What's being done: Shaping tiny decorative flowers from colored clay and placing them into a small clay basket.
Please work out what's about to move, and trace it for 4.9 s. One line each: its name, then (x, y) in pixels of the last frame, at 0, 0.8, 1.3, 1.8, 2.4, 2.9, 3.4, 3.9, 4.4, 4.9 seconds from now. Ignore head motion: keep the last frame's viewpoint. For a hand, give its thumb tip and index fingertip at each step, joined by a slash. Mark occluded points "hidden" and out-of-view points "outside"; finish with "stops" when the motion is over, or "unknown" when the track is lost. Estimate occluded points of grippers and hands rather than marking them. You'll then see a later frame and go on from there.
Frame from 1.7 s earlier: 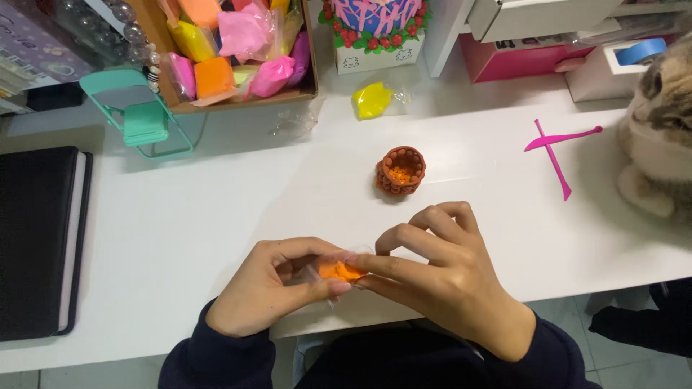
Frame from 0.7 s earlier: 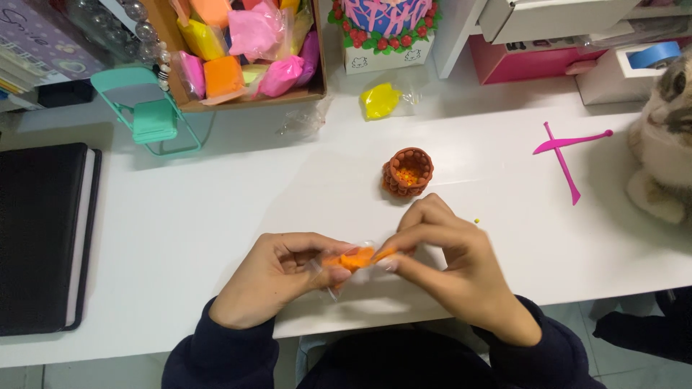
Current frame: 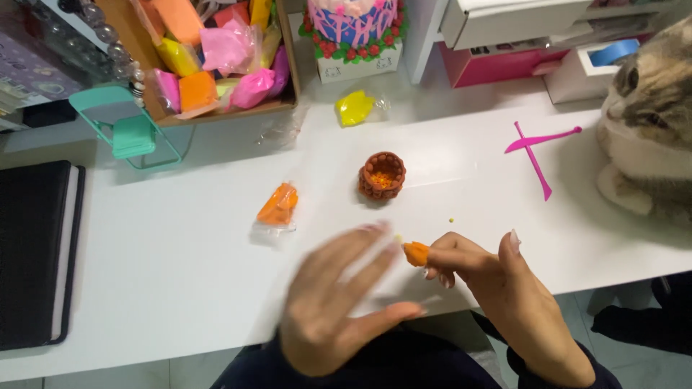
small lump of orange clay: (416, 254) (418, 263) (428, 277) (430, 303) (425, 261) (430, 265) (438, 281) (415, 266) (379, 244) (384, 243)
left hand: (412, 294)/(385, 245) (420, 269)/(420, 257) (432, 285)/(424, 271) (435, 305)/(437, 306) (420, 261)/(426, 266) (426, 266)/(433, 269) (432, 279)/(436, 288) (412, 264)/(417, 267) (377, 243)/(382, 246) (383, 246)/(386, 249)
right hand: (505, 237)/(413, 255) (442, 282)/(440, 247) (434, 289)/(431, 265) (433, 303)/(436, 285) (479, 243)/(459, 233) (464, 274)/(433, 250) (437, 282)/(441, 267) (469, 238)/(458, 222) (441, 275)/(431, 224) (453, 276)/(440, 235)

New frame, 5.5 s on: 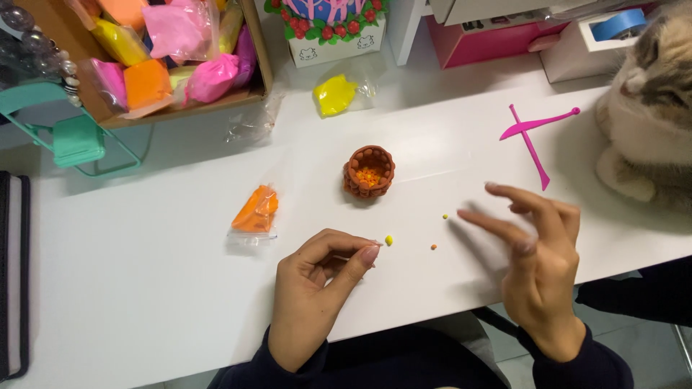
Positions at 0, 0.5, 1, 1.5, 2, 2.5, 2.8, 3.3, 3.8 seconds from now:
small lump of orange clay: (374, 247) (375, 247) (377, 247) (377, 247) (377, 248) (384, 262) (388, 268) stops
left hand: (373, 251)/(376, 253) (374, 250)/(378, 252) (375, 250)/(378, 252) (375, 250)/(379, 252) (375, 251)/(378, 251) (384, 264)/(388, 266) (385, 270)/(388, 272) (384, 269)/(390, 263) (385, 272)/(384, 273)
right hand: (527, 242)/(466, 210) (480, 263)/(435, 245) (527, 224)/(457, 207) (504, 233)/(453, 206) (485, 239)/(458, 200) (392, 266)/(385, 254) (396, 270)/(392, 265) (397, 261)/(387, 250) (416, 267)/(413, 258)

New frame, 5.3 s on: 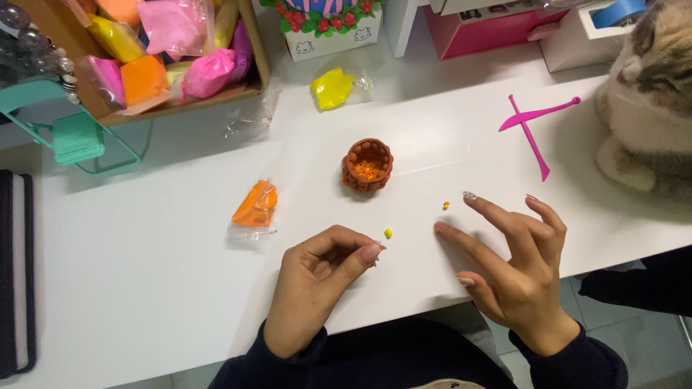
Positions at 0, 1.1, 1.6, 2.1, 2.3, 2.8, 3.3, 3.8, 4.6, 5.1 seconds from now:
small lump of orange clay: (379, 249) (380, 250) (379, 248) (381, 248) (381, 248) (381, 248) (382, 247) (382, 247) (463, 257) (471, 257)
left hand: (375, 250)/(378, 252) (376, 252)/(377, 254) (376, 251)/(377, 255) (376, 252)/(377, 254) (377, 252)/(378, 254) (376, 251)/(379, 255) (376, 251)/(379, 253) (377, 251)/(378, 253) (463, 254)/(449, 259) (470, 255)/(461, 262)
right hand: (467, 278)/(444, 225) (494, 280)/(450, 234) (507, 272)/(462, 230) (467, 242)/(457, 230) (455, 237)/(452, 230) (465, 202)/(467, 199) (496, 207)/(460, 196) (496, 214)/(455, 200) (502, 216)/(463, 197) (502, 214)/(462, 197)

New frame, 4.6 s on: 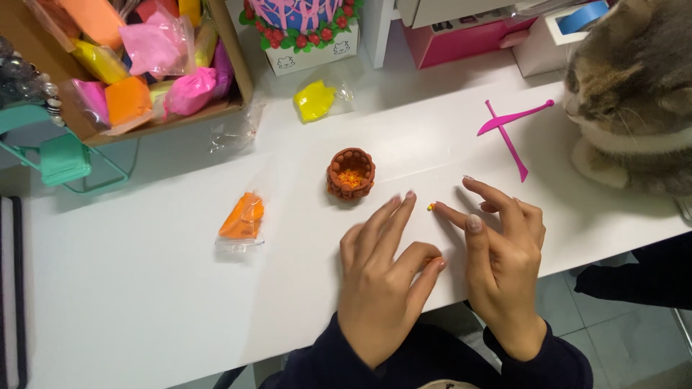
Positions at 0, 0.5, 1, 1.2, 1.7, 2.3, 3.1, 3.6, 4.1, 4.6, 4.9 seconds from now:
small lump of orange clay: (442, 260) (451, 260) (448, 259) (440, 267) (376, 258) (370, 254) (374, 277) (378, 273) (375, 268) stops
tiny orange and yellow clay flower: (430, 206) (433, 205) (430, 203) (425, 200) (416, 205) stops
left hand: (443, 258)/(430, 263) (450, 258)/(442, 266) (449, 259)/(441, 265) (445, 265)/(437, 268) (376, 258)/(376, 260) (371, 256)/(369, 253) (377, 275)/(378, 283) (373, 272)/(376, 272) (370, 268)/(374, 268) (369, 266)/(373, 266) (368, 262)/(374, 267)
right hand: (476, 219)/(441, 202) (476, 217)/(440, 202) (473, 217)/(437, 201) (472, 198)/(432, 192) (433, 206)/(417, 201) (431, 214)/(424, 197) (381, 282)/(377, 273) (418, 245)/(418, 232) (414, 230)/(416, 223) (408, 242)/(396, 213) (417, 243)/(403, 210)

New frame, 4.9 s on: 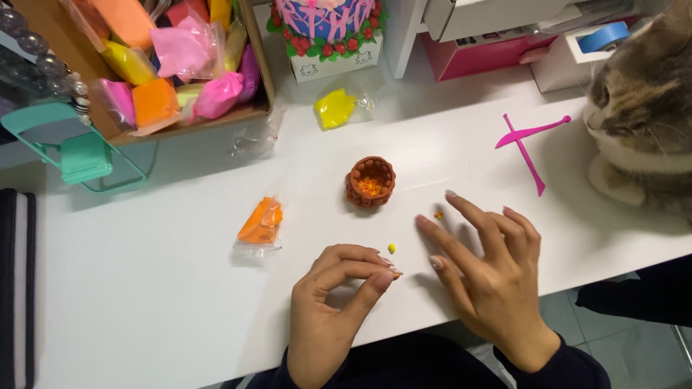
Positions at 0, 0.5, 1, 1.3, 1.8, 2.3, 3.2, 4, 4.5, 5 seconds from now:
left hand: (389, 272)/(395, 277) (389, 272)/(395, 275) (390, 274)/(396, 277) (390, 274)/(396, 276) (391, 275)/(395, 277) (392, 276)/(396, 278) (393, 275)/(397, 277) (395, 276)/(400, 279) (395, 282)/(401, 289) (393, 279)/(397, 282)
right hand: (437, 254)/(422, 220) (442, 259)/(432, 226) (444, 263)/(431, 234) (466, 257)/(440, 234) (501, 240)/(460, 217) (491, 237)/(454, 211) (456, 229)/(446, 222) (445, 258)/(439, 236) (402, 292)/(399, 283) (438, 253)/(439, 242)

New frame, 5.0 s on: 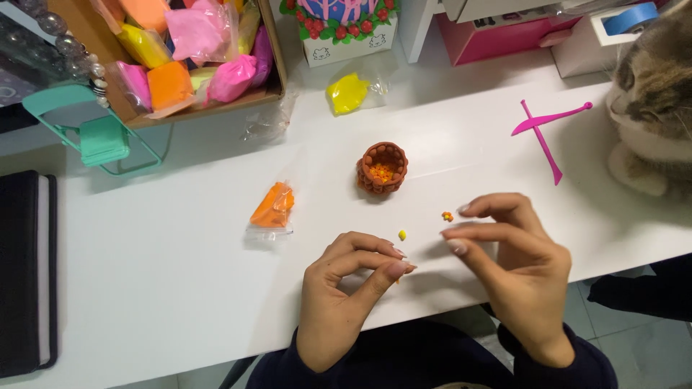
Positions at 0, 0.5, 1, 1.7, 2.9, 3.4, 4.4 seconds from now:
right hand: (449, 240)/(451, 229) (499, 207)/(467, 181) (484, 240)/(458, 197) (493, 264)/(469, 211) (556, 260)/(480, 220) (504, 276)/(453, 215) (457, 216)/(453, 213)

